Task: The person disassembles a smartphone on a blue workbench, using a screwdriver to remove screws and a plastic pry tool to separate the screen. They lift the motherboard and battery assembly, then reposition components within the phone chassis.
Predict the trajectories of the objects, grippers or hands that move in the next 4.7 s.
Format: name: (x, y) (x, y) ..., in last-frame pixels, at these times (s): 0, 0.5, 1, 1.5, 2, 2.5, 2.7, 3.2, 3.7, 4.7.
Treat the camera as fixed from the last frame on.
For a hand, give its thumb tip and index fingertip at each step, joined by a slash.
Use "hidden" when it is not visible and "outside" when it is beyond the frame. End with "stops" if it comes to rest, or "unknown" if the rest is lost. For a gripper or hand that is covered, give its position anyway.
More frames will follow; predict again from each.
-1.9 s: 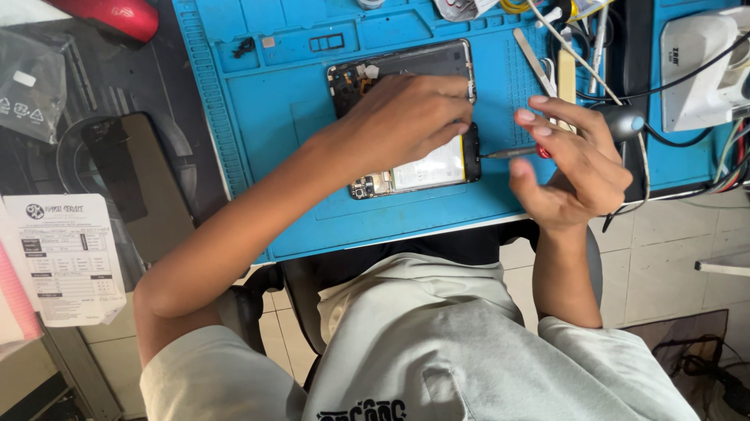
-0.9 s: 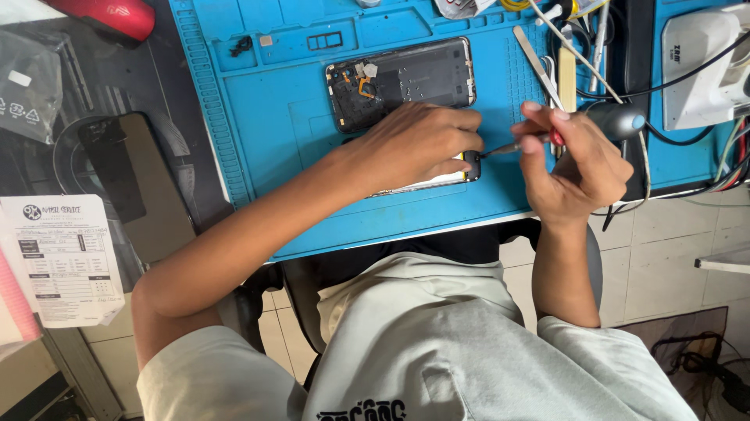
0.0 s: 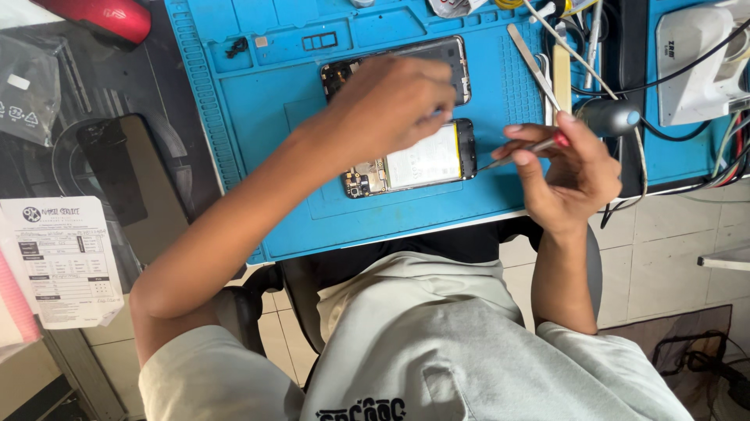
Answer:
red-capped precision screwdriver: (527, 152) (515, 163) (493, 183) (498, 177) (500, 174) (504, 169) (506, 171) (511, 170) (507, 172) (543, 165)
left hand: (444, 117)/(440, 114) (396, 85)/(394, 83) (399, 64)/(400, 62) (457, 147)/(458, 139) (454, 173)/(459, 156) (455, 184)/(461, 158) (456, 184)/(457, 161) (455, 186)/(458, 161) (455, 189)/(459, 162) (466, 180)/(461, 170)
right hand: (522, 148)/(561, 111) (500, 159)/(524, 132) (486, 183)/(501, 177) (496, 176)/(508, 168) (514, 165)/(515, 144) (504, 151)/(520, 131) (500, 173)/(523, 141) (535, 156)/(534, 134) (511, 160)/(532, 137) (554, 168)/(600, 134)

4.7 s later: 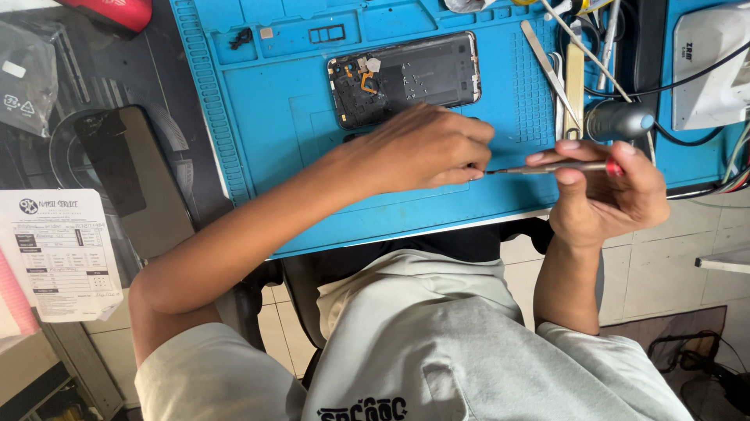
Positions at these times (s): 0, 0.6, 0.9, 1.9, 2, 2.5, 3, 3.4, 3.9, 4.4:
red-capped precision screwdriver: (555, 168) (528, 168) (520, 174) (499, 186) (506, 178) (501, 180) (504, 179) (508, 177) stops
left hand: (474, 181)/(470, 171) (435, 95)/(429, 91) (425, 97)/(417, 89) (443, 71)/(434, 65) (443, 67)/(437, 64) (440, 70)/(436, 64) (442, 72)/(435, 66) (445, 71)/(438, 67) (443, 72)/(437, 69) (441, 68)/(435, 62)
right hand: (567, 171)/(616, 139) (520, 168)/(550, 138) (507, 175)/(542, 146) (493, 187)/(493, 172) (479, 203)/(508, 161) (523, 163)/(519, 154) (510, 162)/(527, 155) (517, 157)/(530, 146) (531, 166)/(533, 150) (518, 161)/(535, 148)

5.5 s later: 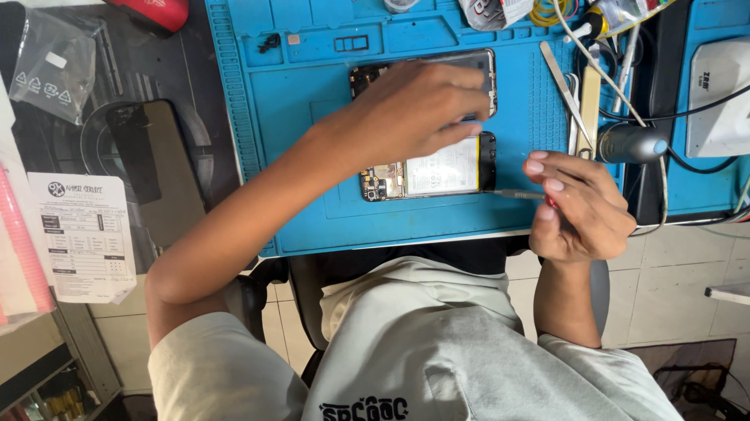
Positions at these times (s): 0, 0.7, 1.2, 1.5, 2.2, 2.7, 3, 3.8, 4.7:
red-capped precision screwdriver: (525, 195) (546, 184) (607, 147) (607, 131) (520, 123) (495, 95) (488, 94) (500, 152) hidden
left hand: (476, 133)/(477, 119) (473, 202)/(477, 178) (448, 91)/(440, 87) (460, 125)/(474, 97) (447, 171)/(471, 117) (448, 167)/(463, 118) (450, 164)/(460, 119) (444, 170)/(456, 118) (450, 170)/(422, 130)
right hand: (539, 191)/(548, 170) (535, 183)/(582, 160) (604, 148)/(695, 120) (588, 124)/(623, 91) (475, 152)/(504, 104) (479, 146)/(499, 82) (471, 145)/(492, 84) (527, 143)/(488, 142) (505, 139)/(468, 129)

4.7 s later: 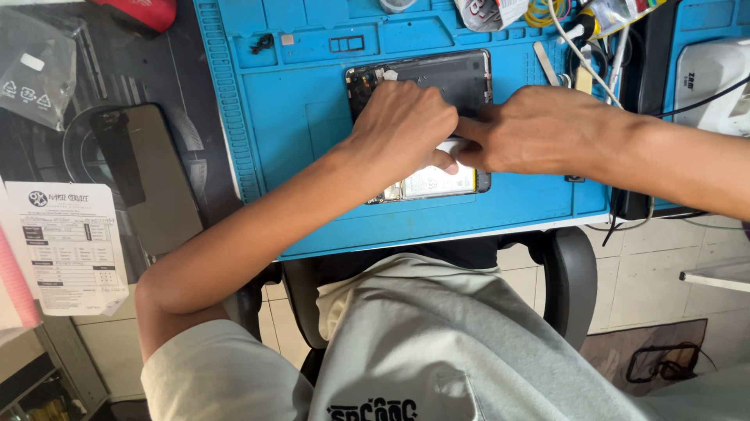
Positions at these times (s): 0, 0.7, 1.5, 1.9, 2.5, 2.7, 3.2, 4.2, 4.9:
red-capped precision screwdriver: hidden hidden (474, 164) (525, 75) (519, 77) (508, 105) (545, 103) (533, 102) (543, 97)
open phone chassis with battery and motherboard: (424, 171) (427, 172) (426, 170) (423, 173) (423, 173) (423, 173) (423, 173) (426, 179) (458, 164)
small black speaker cover: (483, 178) (487, 176) (483, 173) (492, 107) (496, 100) stops
left hand: (445, 174)/(417, 135) (449, 176)/(416, 135) (445, 173)/(414, 133) (424, 100)/(397, 69) (358, 125)/(345, 51) (349, 149)/(345, 44) (358, 182)/(343, 128) (373, 221)/(362, 154) (412, 211)/(406, 112)
right hand: (499, 144)/(463, 134) (508, 143)/(471, 142) (518, 155)/(466, 147) (531, 79)/(520, 62) (507, 74)/(500, 60) (487, 110)/(476, 81) (536, 110)/(529, 73) (502, 139)/(508, 107) (424, 208)/(497, 107)

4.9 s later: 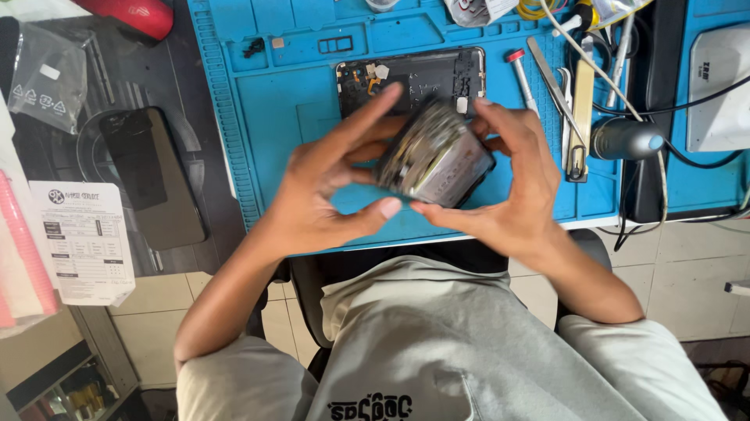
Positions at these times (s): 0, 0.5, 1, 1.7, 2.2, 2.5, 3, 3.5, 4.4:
open phone chassis with battery and motherboard: (436, 154) (413, 113) (413, 121) (421, 117) (418, 119) (414, 117) (422, 118) (397, 122) (399, 131)
left hand: (392, 203)/(383, 104) (389, 143)/(388, 96) (401, 152)/(381, 103) (403, 150)/(390, 103) (404, 150)/(389, 105) (405, 150)/(388, 105) (406, 152)/(393, 110) (387, 129)/(378, 109) (394, 131)/(383, 106)
right hand: (414, 201)/(481, 97) (412, 151)/(432, 127) (423, 125)/(426, 108) (436, 117)/(445, 105) (423, 129)/(418, 113) (424, 138)/(416, 115) (428, 130)/(429, 117) (421, 131)/(449, 86) (384, 105)/(391, 83)

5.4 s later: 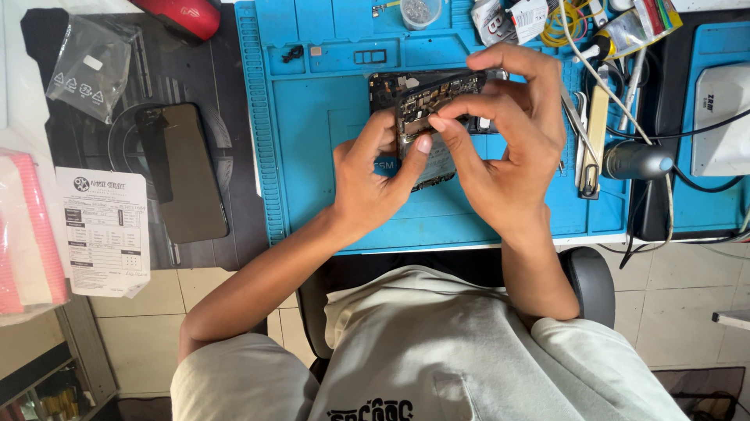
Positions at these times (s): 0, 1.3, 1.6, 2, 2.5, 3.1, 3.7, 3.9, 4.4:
open phone chassis with battery and motherboard: (436, 131) (407, 114) (395, 123) (406, 128) (407, 130) (401, 133) (419, 153) stops
left hand: (427, 137)/(415, 114) (400, 111)/(394, 91) (394, 108)/(386, 86) (402, 115)/(395, 91) (404, 119)/(397, 93) (402, 122)/(394, 96) (424, 139)/(410, 103) (425, 145)/(410, 105) (426, 148)/(410, 107)
right hand: (435, 118)/(449, 107) (486, 98)/(487, 89) (466, 115)/(463, 106) (483, 110)/(479, 108) (504, 102)/(515, 90) (432, 336)/(452, 343) (422, 93)/(433, 88) (423, 99)/(434, 91) (427, 110)/(434, 97)

